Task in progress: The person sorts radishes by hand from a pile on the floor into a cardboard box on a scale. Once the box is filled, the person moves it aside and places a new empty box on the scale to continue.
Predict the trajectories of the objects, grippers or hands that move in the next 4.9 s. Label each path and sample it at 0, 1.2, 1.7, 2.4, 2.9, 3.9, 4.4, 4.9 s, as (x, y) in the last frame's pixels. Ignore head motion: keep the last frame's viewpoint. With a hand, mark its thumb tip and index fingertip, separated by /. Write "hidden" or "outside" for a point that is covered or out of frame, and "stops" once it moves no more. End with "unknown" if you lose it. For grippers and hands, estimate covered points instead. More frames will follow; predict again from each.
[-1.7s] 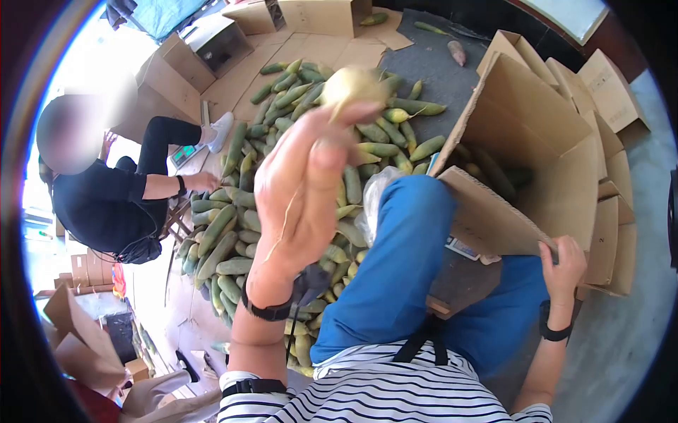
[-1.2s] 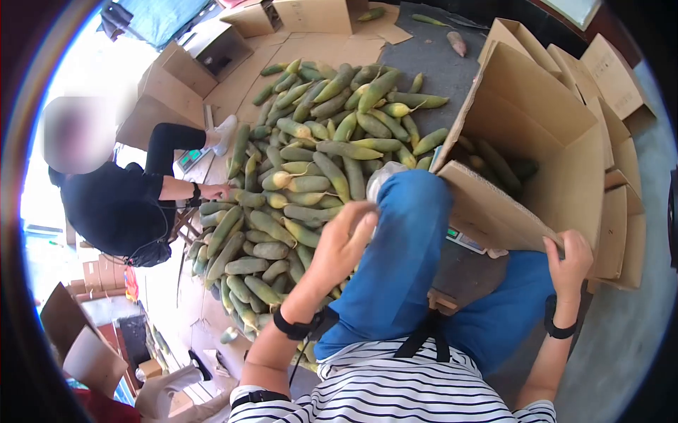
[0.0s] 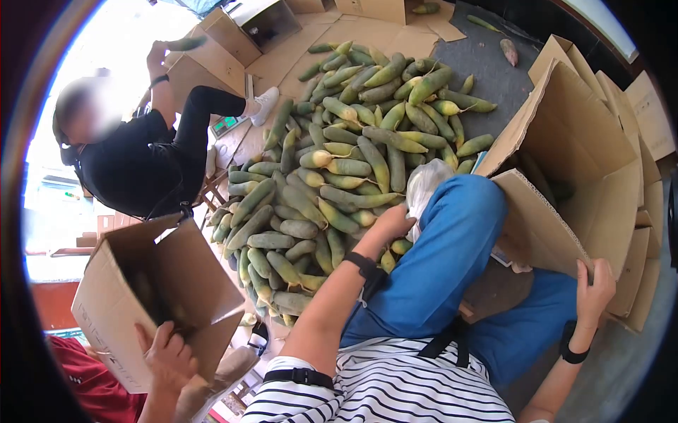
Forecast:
long thick green radish: (305, 206) (305, 206) (340, 210) (570, 109) (556, 210) stops
left hand: (415, 220)/(405, 211) (358, 243)/(348, 239) (354, 210)/(352, 218) (560, 163)/(572, 107) (494, 214)/(506, 186) (436, 194)/(443, 172) (427, 198)/(435, 177) (442, 198)/(452, 179)
right hand: (582, 262)/(592, 267) (584, 260)/(593, 264) (587, 260)/(596, 265) (582, 260)/(596, 268) (582, 268)/(595, 277) (463, 273)/(463, 270) (447, 248)/(446, 244) (468, 267)/(462, 263)

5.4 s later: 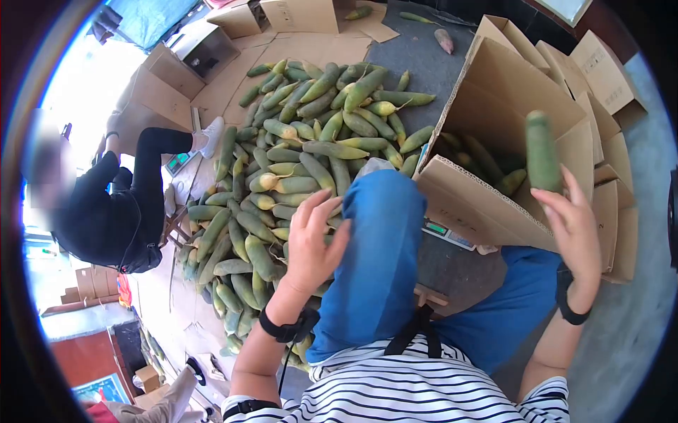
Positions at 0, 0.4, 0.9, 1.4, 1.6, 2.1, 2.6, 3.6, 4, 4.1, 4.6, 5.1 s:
dusty green radish: (347, 254) (347, 254) (347, 254) (347, 254) (347, 254) (352, 253) (325, 248) hidden hidden hidden hidden hidden
left hand: (343, 227)/(337, 204) (306, 294)/(298, 286) (287, 295)/(278, 288) (296, 281)/(291, 273) (315, 270)/(312, 264) (348, 253)/(349, 244) (326, 271)/(313, 250) (466, 280)/(465, 222) unknown
right hand: (555, 211)/(548, 198) (564, 383)/(552, 373) (582, 404)/(579, 376) (571, 303)/(568, 287) (457, 204)/(446, 197) (432, 214)/(423, 204) (433, 214)/(428, 205) (431, 231)/(437, 210) (419, 226)/(423, 206) (418, 224)/(420, 203) stops

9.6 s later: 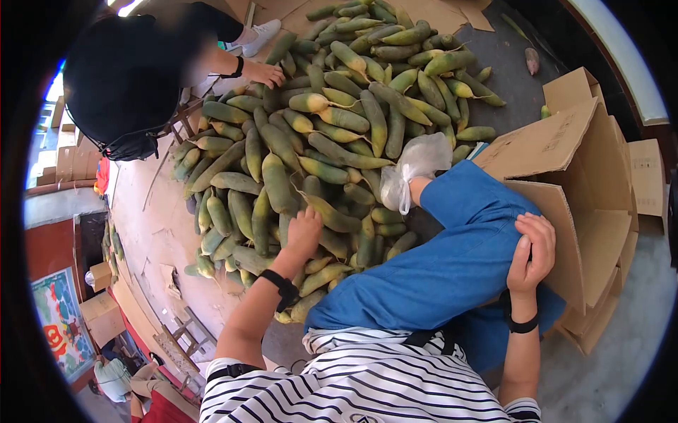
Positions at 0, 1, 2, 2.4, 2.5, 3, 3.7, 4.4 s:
tapered green radish with thin root: (331, 215) (366, 170) (536, 168) stops
left hand: (316, 232)/(317, 217) (394, 186)/(395, 173) (522, 279)/(542, 241) (494, 303)/(517, 275) (494, 304)/(518, 275) (567, 204)/(597, 108) (502, 221)/(520, 189) (503, 223)/(525, 191)
right hand: (525, 236)/(520, 224) (530, 244)/(534, 235) (503, 260)/(514, 233) (466, 282)/(482, 255) (465, 281)/(483, 254) (450, 289)/(481, 273) (426, 318)/(450, 294) (415, 329)/(416, 321)

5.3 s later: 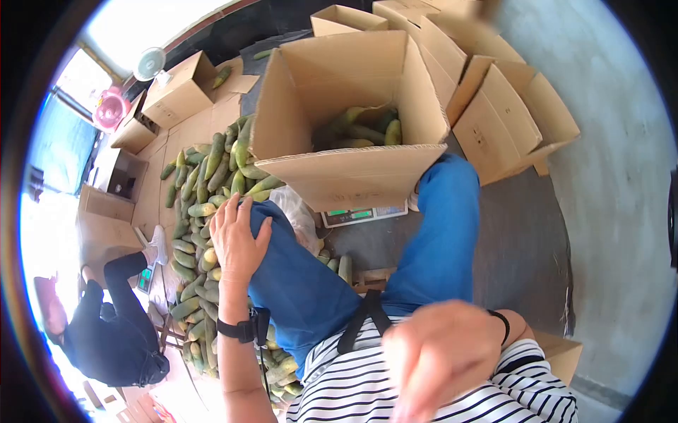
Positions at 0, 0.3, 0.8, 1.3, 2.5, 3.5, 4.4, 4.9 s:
large open cardboard box: (350, 125) (350, 125) (350, 125) (350, 125) (350, 125) (349, 115) (348, 126) (365, 122)
long thick green radish: (393, 133) (393, 133) (393, 133) (393, 133) (393, 133) (393, 133) (401, 146) (406, 154)
left hand: (264, 221)/(244, 198) (260, 224)/(241, 203) (253, 226)/(233, 206) (259, 222)/(240, 202) (263, 219)/(246, 200) (265, 125)/(256, 130) (255, 110)/(256, 110) (278, 104)/(281, 104)
right hand: (425, 406)/(417, 404) (483, 219)/(479, 252) (522, 163)/(515, 172) (447, 103)/(462, 100) (425, 104)/(435, 101) (419, 83)/(439, 94) (414, 88)/(416, 87) (453, 101)/(457, 107)

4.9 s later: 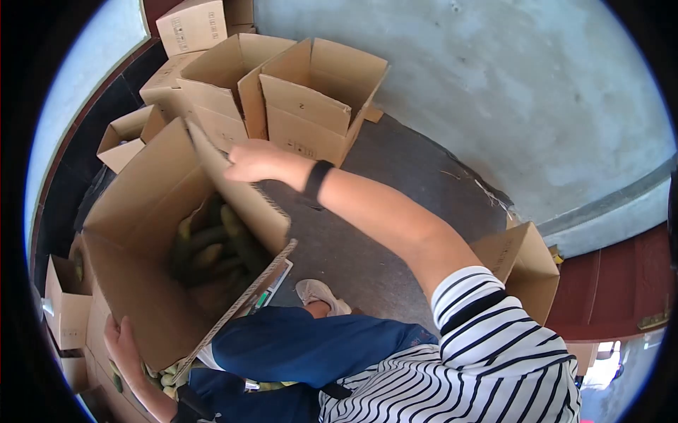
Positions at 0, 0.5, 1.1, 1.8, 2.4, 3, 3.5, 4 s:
large open cardboard box: (189, 249) (361, 212) (501, 238) (488, 246) stops
open cardboard box with printed symbols: (519, 273) (519, 273) (519, 273) (556, 297) (620, 217) (418, 156) (400, 156) (400, 156)
long thick green radish: (242, 238) (380, 230) (490, 261) (477, 263) stops
tapered green radish with thin root: (183, 249) (305, 195) (463, 224) (457, 227) hidden hidden hidden hidden
left hand: (123, 318)/(124, 313) (286, 236)/(281, 234) (353, 250)/(350, 236) (308, 302)/(298, 294) (309, 302)/(299, 295) (306, 304)/(297, 294) stops
right hand: (231, 174)/(242, 170) (443, 202)/(450, 211) (536, 246)/(537, 251) (535, 282)/(536, 285) (593, 217)/(595, 221) (427, 162)/(434, 161) (400, 248)/(402, 246) (427, 249)/(431, 241)

